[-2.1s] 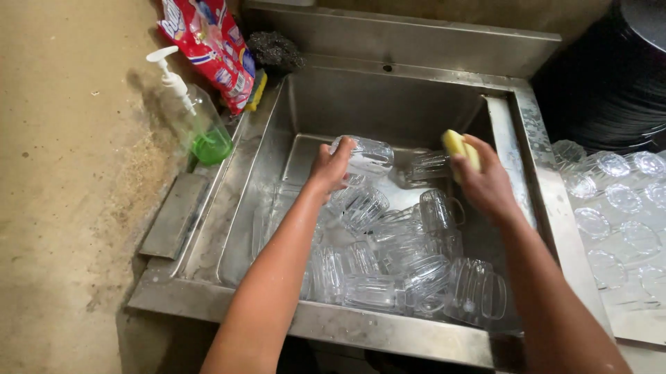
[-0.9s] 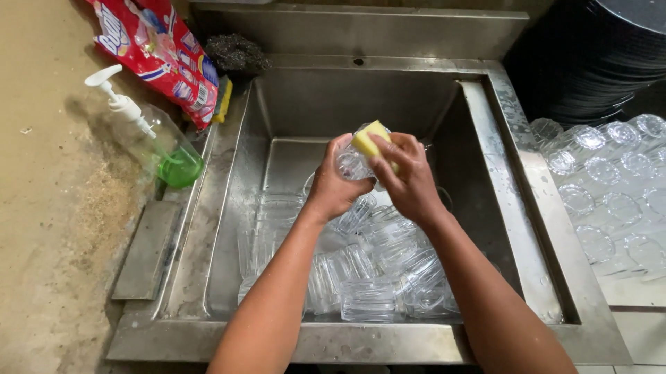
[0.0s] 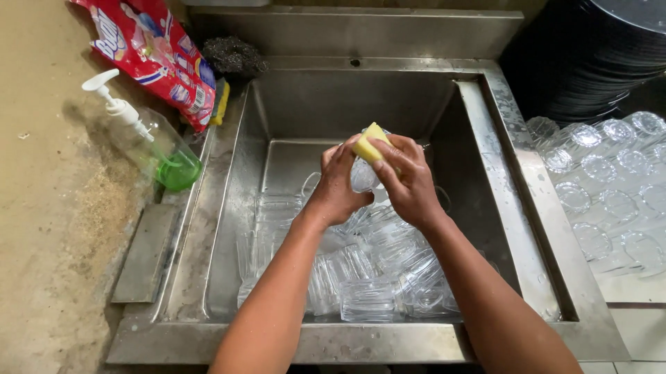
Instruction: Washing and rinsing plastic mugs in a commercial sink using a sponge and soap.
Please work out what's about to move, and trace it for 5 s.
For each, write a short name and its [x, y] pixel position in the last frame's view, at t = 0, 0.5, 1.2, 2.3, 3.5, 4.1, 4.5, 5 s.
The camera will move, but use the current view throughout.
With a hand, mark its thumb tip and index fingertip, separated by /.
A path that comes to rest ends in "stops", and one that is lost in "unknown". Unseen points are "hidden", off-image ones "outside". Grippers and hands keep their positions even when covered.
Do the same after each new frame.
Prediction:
clear plastic mug with handle: [363, 169] [361, 156] [354, 156] [362, 159] [363, 159] [345, 153] [369, 147] [352, 158]
yellow sponge with green scouring side: [370, 143] [392, 143] [378, 132] [373, 142] [380, 147] [373, 143] [355, 153] [380, 140]
left hand: [369, 197]/[365, 142] [368, 189]/[335, 138] [362, 183]/[355, 139] [374, 187]/[350, 127] [375, 186]/[359, 142] [347, 137]/[324, 145] [342, 137]/[352, 150] [337, 142]/[351, 153]
right hand: [378, 158]/[376, 136] [387, 152]/[391, 125] [377, 160]/[377, 136] [376, 159]/[372, 142] [380, 161]/[380, 145] [373, 167]/[374, 136] [359, 175]/[353, 149] [370, 170]/[372, 142]

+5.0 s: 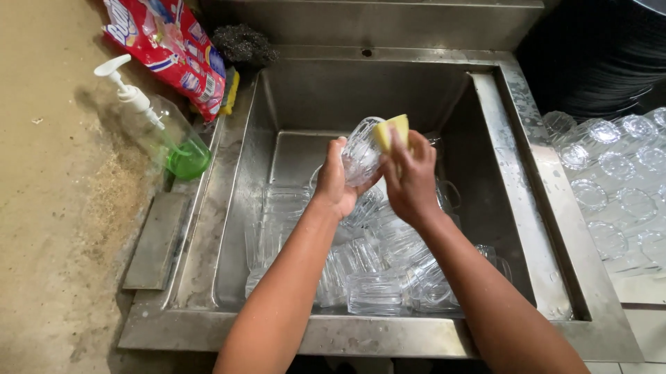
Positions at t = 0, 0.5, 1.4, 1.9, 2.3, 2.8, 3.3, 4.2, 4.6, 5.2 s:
clear plastic mug with handle: [362, 152] [370, 153] [367, 138] [365, 141] [354, 138] [358, 144] [338, 143] [353, 144] [359, 146] [348, 141]
yellow sponge with green scouring side: [391, 133] [393, 131] [362, 155] [391, 136] [372, 150] [393, 146] [379, 165] [389, 151] [391, 142] [401, 152]
left hand: [347, 135]/[360, 147] [361, 135]/[373, 154] [345, 136]/[367, 161] [348, 128]/[370, 156] [337, 132]/[359, 151] [360, 150]/[366, 149] [355, 146]/[344, 135] [372, 171]/[351, 132] [377, 171]/[368, 137] [349, 142]/[333, 133]
right hand: [380, 164]/[383, 136] [386, 156]/[389, 128] [369, 170]/[368, 144] [381, 163]/[389, 133] [370, 175]/[375, 146] [387, 164]/[392, 143] [380, 178]/[377, 165] [382, 177]/[397, 152] [393, 163]/[403, 151] [418, 158]/[419, 145]

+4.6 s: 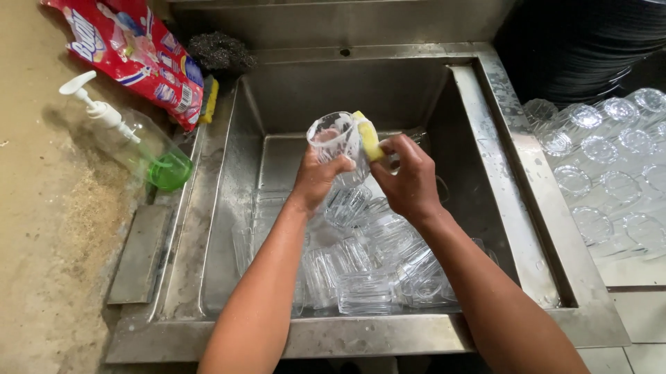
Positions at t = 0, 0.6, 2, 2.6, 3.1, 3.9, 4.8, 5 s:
yellow sponge with green scouring side: [368, 138] [379, 147] [374, 142] [360, 138] [348, 151] [375, 146] [392, 123] [357, 145]
left hand: [357, 168]/[346, 135] [327, 141]/[313, 132] [313, 119]/[348, 128] [308, 117]/[344, 124] [336, 136]/[350, 140] [323, 119]/[351, 129] [319, 122]/[358, 132] [319, 116]/[357, 126]
right hand: [372, 159]/[381, 146] [395, 152]/[395, 140] [379, 153]/[396, 135] [377, 157]/[388, 143] [375, 163]/[383, 148] [391, 154]/[396, 140] [406, 144]/[409, 121] [359, 176]/[348, 141]

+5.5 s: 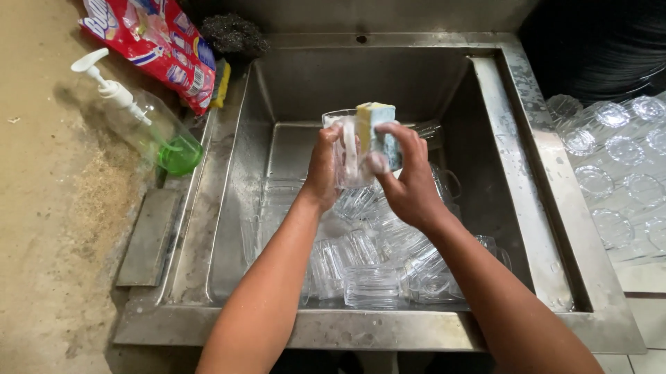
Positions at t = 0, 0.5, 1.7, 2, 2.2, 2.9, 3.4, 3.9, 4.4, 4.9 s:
clear plastic mug with handle: [349, 149] [353, 148] [321, 141] [315, 138] [317, 138] [326, 140] [318, 142] [330, 139] [350, 149] [359, 149]
yellow sponge with green scouring side: [377, 134] [382, 137] [369, 139] [372, 140] [360, 149] [354, 163] [359, 158] [383, 154] [357, 147] [364, 144]
left hand: [340, 115]/[366, 127] [334, 126]/[345, 113] [289, 126]/[312, 119] [285, 123]/[309, 117] [283, 120]/[305, 116] [293, 126]/[316, 121] [288, 125]/[307, 123] [313, 137]/[310, 126] [346, 118]/[328, 129] [350, 121]/[348, 119]
right hand: [370, 159]/[378, 130] [382, 157]/[388, 119] [364, 171]/[362, 132] [374, 175]/[367, 139] [368, 182]/[351, 159] [370, 178]/[351, 150] [375, 174]/[359, 150] [387, 172]/[380, 145] [360, 167]/[360, 129] [368, 165]/[370, 124]

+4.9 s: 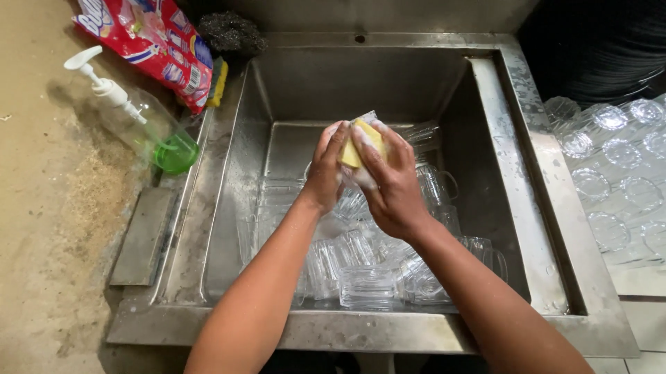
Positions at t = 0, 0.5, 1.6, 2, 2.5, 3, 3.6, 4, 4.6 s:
clear plastic mug with handle: [356, 150] [363, 158] [350, 163] [353, 167] [349, 181] [356, 178] [365, 145] [373, 147] [368, 155]
yellow sponge with green scouring side: [361, 145] [396, 132] [392, 161] [386, 163] [346, 183] [350, 164] [355, 140] [359, 140] hidden
left hand: [347, 122]/[345, 120] [335, 129]/[357, 147] [351, 140]/[344, 151] [357, 147]/[350, 155] [356, 157]/[341, 169] [370, 156]/[357, 169] [342, 125]/[354, 127] [347, 121]/[353, 113] [346, 121]/[353, 133]
right hand: [364, 166]/[366, 125] [395, 145]/[398, 115] [396, 152]/[393, 154] [392, 162]/[399, 139] [370, 218]/[349, 197] [350, 212]/[349, 201] [371, 171]/[355, 163] [362, 181]/[354, 156] [360, 187]/[347, 163]

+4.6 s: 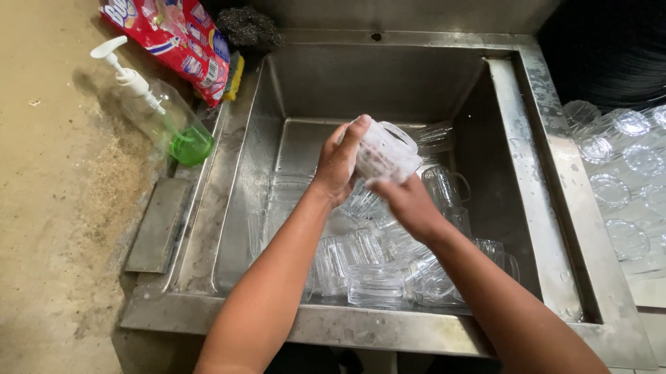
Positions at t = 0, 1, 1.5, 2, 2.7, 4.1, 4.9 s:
clear plastic mug with handle: [385, 152] [376, 144] [381, 143] [380, 148] [376, 150] [340, 140] [349, 155]
yellow sponge with green scouring side: hidden [373, 147] [378, 152] [372, 140] [368, 152] [389, 158] [541, 144]
left hand: [364, 116]/[371, 129] [354, 118]/[350, 114] [367, 117]/[363, 122] [361, 108]/[377, 116] [360, 120]/[384, 127] [321, 103]/[329, 118] [345, 124]/[339, 135]
right hand: [376, 183]/[363, 159] [374, 180]/[374, 158] [380, 175]/[376, 164] [371, 187]/[363, 166] [382, 193]/[365, 155] [390, 167]/[391, 143] [559, 143]/[581, 145]

